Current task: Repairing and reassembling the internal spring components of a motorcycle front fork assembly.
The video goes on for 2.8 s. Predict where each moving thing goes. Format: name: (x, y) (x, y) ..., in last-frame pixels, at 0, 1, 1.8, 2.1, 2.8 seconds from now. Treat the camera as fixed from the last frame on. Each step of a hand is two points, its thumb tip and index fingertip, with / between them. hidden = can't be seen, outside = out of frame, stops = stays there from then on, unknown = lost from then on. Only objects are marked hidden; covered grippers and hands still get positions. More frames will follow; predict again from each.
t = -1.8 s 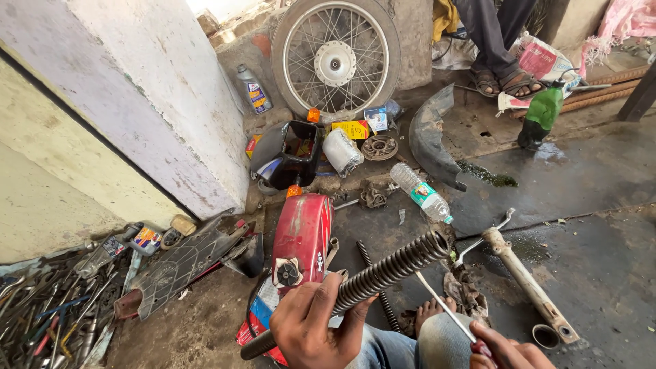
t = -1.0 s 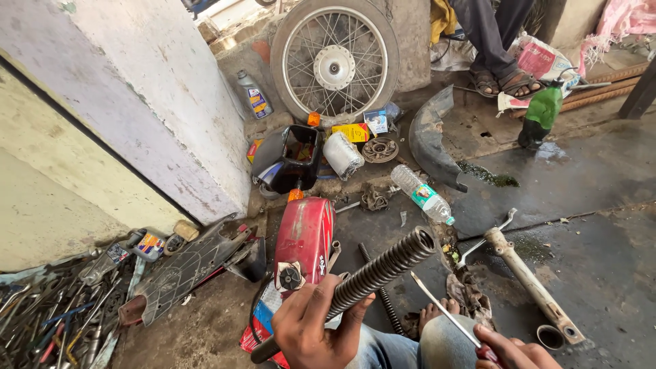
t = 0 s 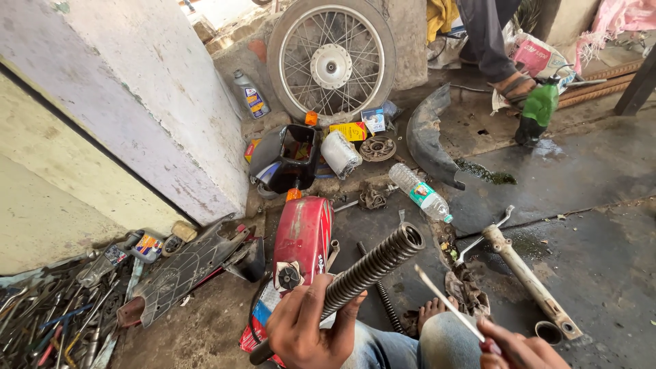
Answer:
red-handled flat screwdriver: (461, 319) (462, 301) (461, 322) (456, 296) (461, 340)
left hand: (363, 290)/(330, 273) (360, 295)/(328, 274) (358, 301)/(326, 280) (359, 303)/(326, 280) (363, 304)/(331, 284)
right hand: (493, 335)/(489, 320) (481, 324)/(484, 305) (482, 347)/(479, 321) (474, 317)/(481, 302) (488, 357)/(487, 335)

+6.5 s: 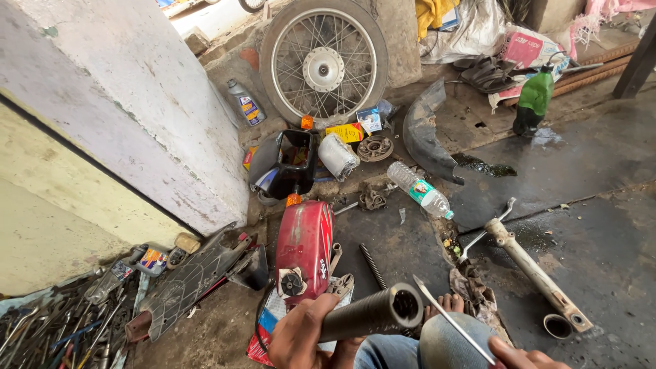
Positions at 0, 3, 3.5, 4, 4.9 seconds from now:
dark coiled fork spring: (346, 321) (300, 308) (223, 308) (196, 337) (205, 356)
red-handled flat screwdriver: (466, 335) (432, 362) outside outside outside
left hand: (366, 324)/(333, 293) (315, 320)/(293, 299) (259, 323)/(255, 313) (223, 328)/(240, 332) (224, 331)/(237, 366)
right hand: (499, 364)/(495, 339) outside/(454, 360) outside/(424, 368) outside outside/(431, 366)

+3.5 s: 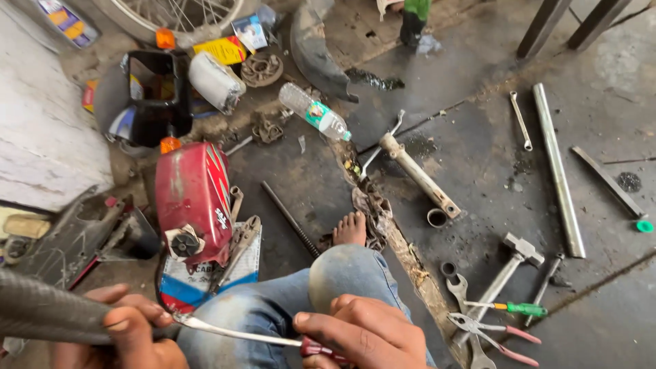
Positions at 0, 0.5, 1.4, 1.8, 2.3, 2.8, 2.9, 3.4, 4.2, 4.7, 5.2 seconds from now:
dark coiled fork spring: (56, 313) (54, 345) (82, 357) (78, 362) (78, 352) hidden hidden hidden hidden hidden hidden
red-handled flat screwdriver: (269, 339) (249, 349) (272, 333) (282, 327) (279, 292) (403, 191) (402, 191) (399, 191) (392, 192) (393, 186) (404, 193)
left hand: (122, 311)/(117, 299) (94, 321)/(124, 315) (101, 320)/(132, 349) (162, 283)/(184, 288) (330, 243)/(327, 234) (346, 240)/(345, 232) stops
right hand: (299, 338)/(311, 309) (285, 353)/(295, 320) (305, 342)/(317, 306) (312, 339)/(323, 301) (320, 282)/(329, 259) (404, 192)/(409, 192) (403, 194)/(408, 196) (400, 191)/(404, 193) (394, 192)/(399, 195) (394, 188)/(399, 190) (408, 195)/(413, 197)

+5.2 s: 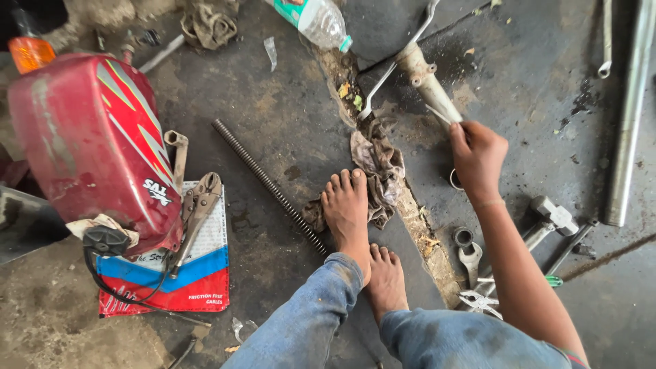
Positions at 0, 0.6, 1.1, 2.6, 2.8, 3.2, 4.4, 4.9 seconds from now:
dark coiled fork spring: hidden hidden (186, 82) (127, 310) (128, 306) (148, 332) (160, 315) (169, 316)
red-handled flat screwdriver: (447, 121) (513, 115) outside (540, 110) (523, 150) (488, 141) (517, 135) (533, 116)
left hand: (353, 185)/(352, 172) (353, 147)/(347, 137) (203, 123)/(173, 122) (213, 314)/(33, 276) (216, 316)/(36, 274) (240, 336)/(36, 295) (232, 354)/(63, 254) (238, 348)/(93, 261)
right hand: (454, 125)/(458, 127) (536, 127)/(523, 128) outside/(631, 64) (548, 173)/(544, 137) (534, 210)/(540, 163) (504, 198)/(503, 151) (541, 176)/(544, 141) (609, 85)/(589, 106)

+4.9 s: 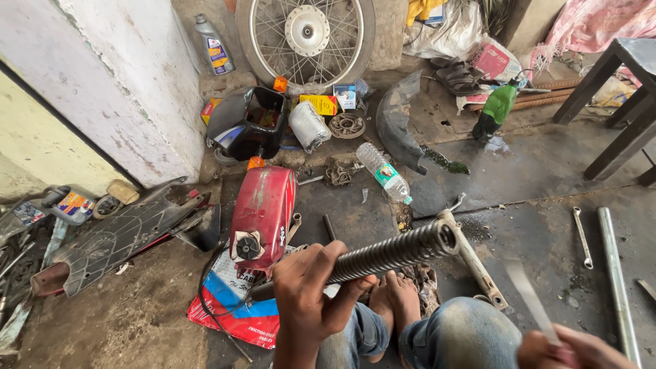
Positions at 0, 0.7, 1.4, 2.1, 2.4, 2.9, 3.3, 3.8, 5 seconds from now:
dark coiled fork spring: (357, 263) (362, 276) (353, 270) (397, 282) (369, 279) hidden hidden hidden hidden
red-handled flat screwdriver: (543, 320) (516, 330) (475, 305) (408, 298) (561, 282) (464, 341) (435, 333) outside (448, 271)
dirty greasy rag: (424, 284) (424, 284) (424, 284) (424, 284) (424, 284) (424, 284) (426, 285) (439, 331) (439, 331)
left hand: (373, 274)/(342, 246) (376, 283)/(345, 250) (371, 275)/(338, 251) (415, 287)/(394, 256) (391, 271)/(361, 245) (394, 305)/(392, 293) (398, 314)/(398, 303) (399, 311)/(398, 299) (400, 317)/(398, 308)
right hand: (598, 308)/(587, 323) (553, 360)/(552, 343) (514, 324)/(501, 343) (424, 314)/(431, 291) (563, 315)/(569, 292) (466, 350)/(459, 351) (438, 335)/(440, 336) outside (452, 281)/(456, 282)

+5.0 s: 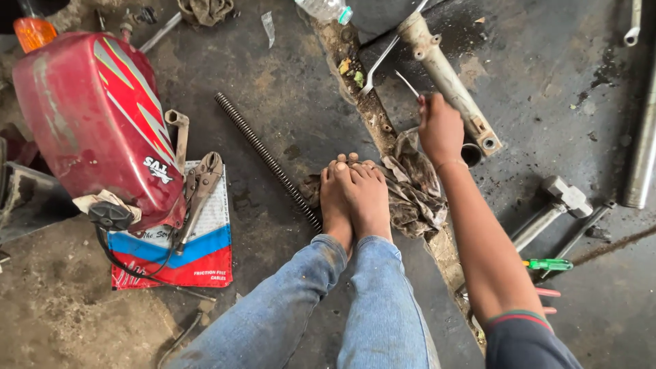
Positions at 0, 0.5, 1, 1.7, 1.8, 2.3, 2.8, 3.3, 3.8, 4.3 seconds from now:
red-handled flat screwdriver: (416, 93) (405, 79) (405, 79) (404, 82) (404, 82) (406, 82) (408, 81) (403, 72) (409, 17) outside
left hand: (359, 176)/(356, 165) (358, 173)/(353, 160) (356, 173)/(352, 157) (356, 174)/(350, 157) (357, 173)/(351, 156) (355, 173)/(351, 154) (355, 172)/(349, 156) (357, 176)/(351, 161) (357, 177)/(352, 161) outside
right hand: (421, 106)/(428, 106) (412, 90)/(419, 88) (414, 90)/(421, 88) (415, 93)/(418, 89) (415, 93)/(418, 89) (417, 93)/(420, 90) (419, 94)/(422, 90) (416, 88)/(420, 78) (425, 39)/(428, 29) outside

